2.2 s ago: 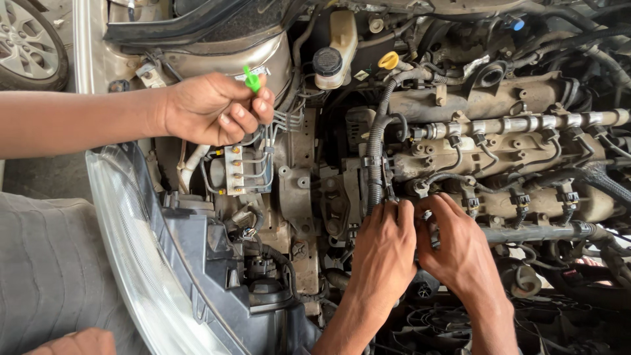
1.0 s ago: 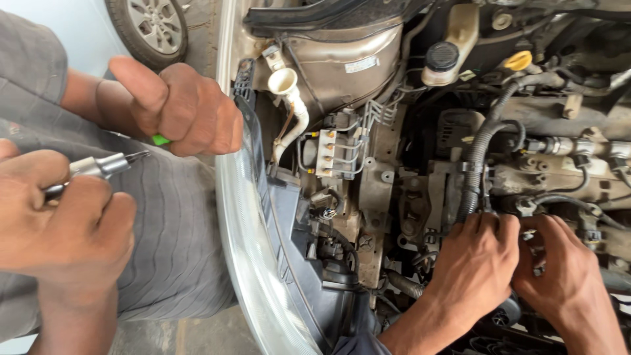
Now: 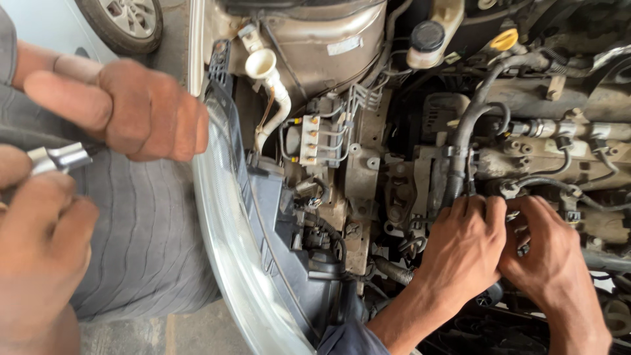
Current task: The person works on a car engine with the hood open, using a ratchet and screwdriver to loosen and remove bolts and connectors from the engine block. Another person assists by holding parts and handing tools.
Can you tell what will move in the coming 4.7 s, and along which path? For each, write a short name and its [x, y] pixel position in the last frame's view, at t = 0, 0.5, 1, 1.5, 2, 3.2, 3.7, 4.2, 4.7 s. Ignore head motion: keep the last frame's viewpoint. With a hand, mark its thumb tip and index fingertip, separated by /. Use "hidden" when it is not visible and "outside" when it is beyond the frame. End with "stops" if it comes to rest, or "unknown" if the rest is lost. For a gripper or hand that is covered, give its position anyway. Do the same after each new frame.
left hand: [489, 248]/[488, 207] [487, 254]/[486, 207] [489, 250]/[476, 218] [477, 256]/[475, 214] [472, 244]/[473, 211] [490, 233]/[481, 219] [475, 234]/[472, 209] [482, 234]/[479, 208] [483, 234]/[477, 222]
right hand: [509, 235]/[509, 210] [505, 235]/[507, 211] [491, 224]/[488, 203] [478, 240]/[496, 215] [491, 232]/[498, 214] [559, 204]/[573, 186] [549, 210]/[581, 188] [557, 198]/[585, 195] [556, 200]/[584, 194]

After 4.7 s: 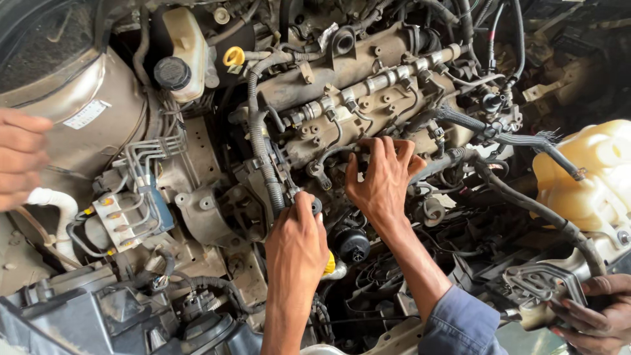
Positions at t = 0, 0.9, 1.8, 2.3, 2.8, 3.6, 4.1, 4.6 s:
left hand: [319, 214]/[310, 208] [316, 216]/[308, 203] [302, 211]/[297, 204] [305, 221]/[299, 206] [324, 206]/[318, 198] [340, 216]/[328, 208] [298, 222]/[295, 199] [290, 215]/[289, 202]
right hand: [353, 157]/[365, 144] [332, 165]/[336, 150] [329, 202]/[314, 188] [324, 212]/[317, 195] [608, 139]/[601, 103] outside [329, 216]/[320, 195] [329, 202]/[326, 189]

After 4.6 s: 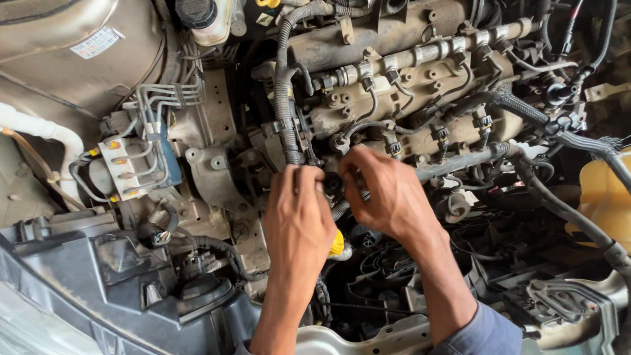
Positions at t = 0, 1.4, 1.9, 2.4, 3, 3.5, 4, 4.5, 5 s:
small black wiring connector on a corrugated lead: [361, 185] [373, 178] [366, 168] [356, 179] [341, 175] [344, 175] [346, 172] [339, 184] [331, 196]
left hand: [313, 192]/[315, 176] [348, 201]/[339, 173] [358, 205]/[368, 183] [319, 188]/[329, 161] [323, 196]/[326, 162] [323, 206]/[325, 161] [328, 191]/[326, 168] [315, 189]/[319, 170] [304, 190]/[308, 176]
right hand: [357, 184]/[357, 168] [354, 161]/[348, 154] [376, 163]/[364, 146] [351, 169]/[345, 157] [344, 171]/[341, 156] [339, 170]/[336, 154] [344, 183]/[338, 158] [350, 200]/[335, 159] [341, 198]/[335, 171]

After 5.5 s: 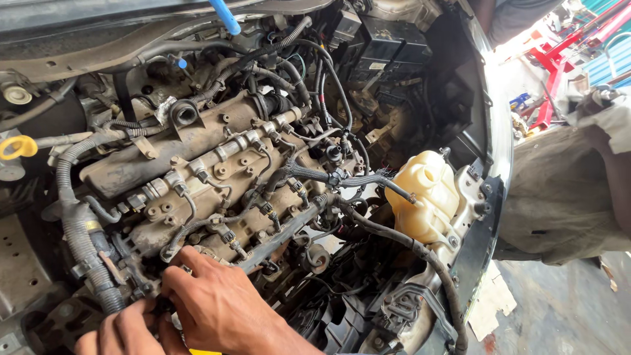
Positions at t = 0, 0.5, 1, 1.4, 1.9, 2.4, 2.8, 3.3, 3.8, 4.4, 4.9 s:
left hand: [163, 314]/[150, 305] [165, 318]/[149, 312] [166, 323]/[150, 315] [166, 324]/[150, 314] [161, 329]/[147, 313] [159, 317]/[145, 312] [160, 325]/[146, 320] unknown
right hand: [174, 312]/[177, 292] [171, 306]/[162, 292] [177, 304]/[177, 288] [176, 313]/[169, 293] [174, 309]/[173, 294] [174, 309]/[173, 294] [181, 307]/[185, 298] [184, 305]/[190, 293] [180, 306]/[187, 292] [178, 321]/[176, 295] [186, 312]/[171, 288]

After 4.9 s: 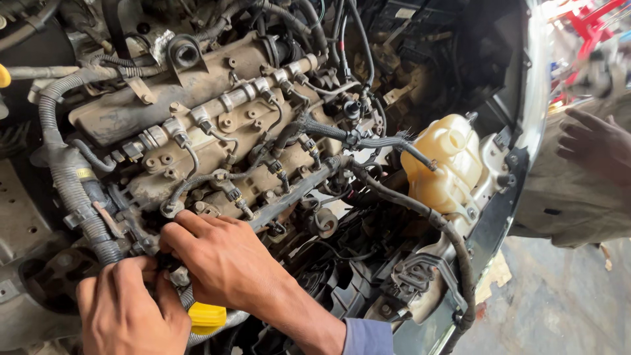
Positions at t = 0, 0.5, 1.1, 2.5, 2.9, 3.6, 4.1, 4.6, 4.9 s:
left hand: [160, 270]/[151, 260] [182, 274]/[167, 247] [180, 265]/[165, 244] [173, 270]/[160, 249] stops
right hand: [188, 269]/[171, 243] [241, 178]/[247, 182] [324, 179]/[321, 145] [264, 179]/[259, 170] [197, 233]/[177, 216] [260, 182]/[247, 178] [240, 197]/[235, 183] [233, 186]/[232, 179] [227, 202]/[220, 168]

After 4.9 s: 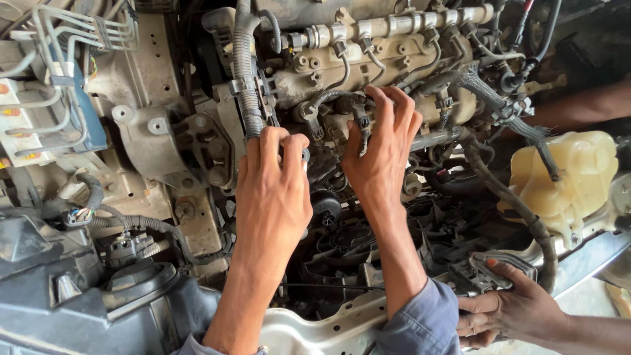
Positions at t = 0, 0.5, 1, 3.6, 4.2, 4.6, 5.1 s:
left hand: [303, 164]/[301, 145] [305, 163]/[304, 143] [305, 166]/[304, 141] [237, 152]/[237, 154] [321, 211]/[321, 193] [262, 173]/[249, 165] [288, 241]/[274, 209]
right hand: [359, 126]/[372, 90] [338, 128]/[372, 91] [363, 114]/[424, 76] [308, 159]/[287, 125] [377, 247]/[360, 208] [421, 353]/[407, 330] outside

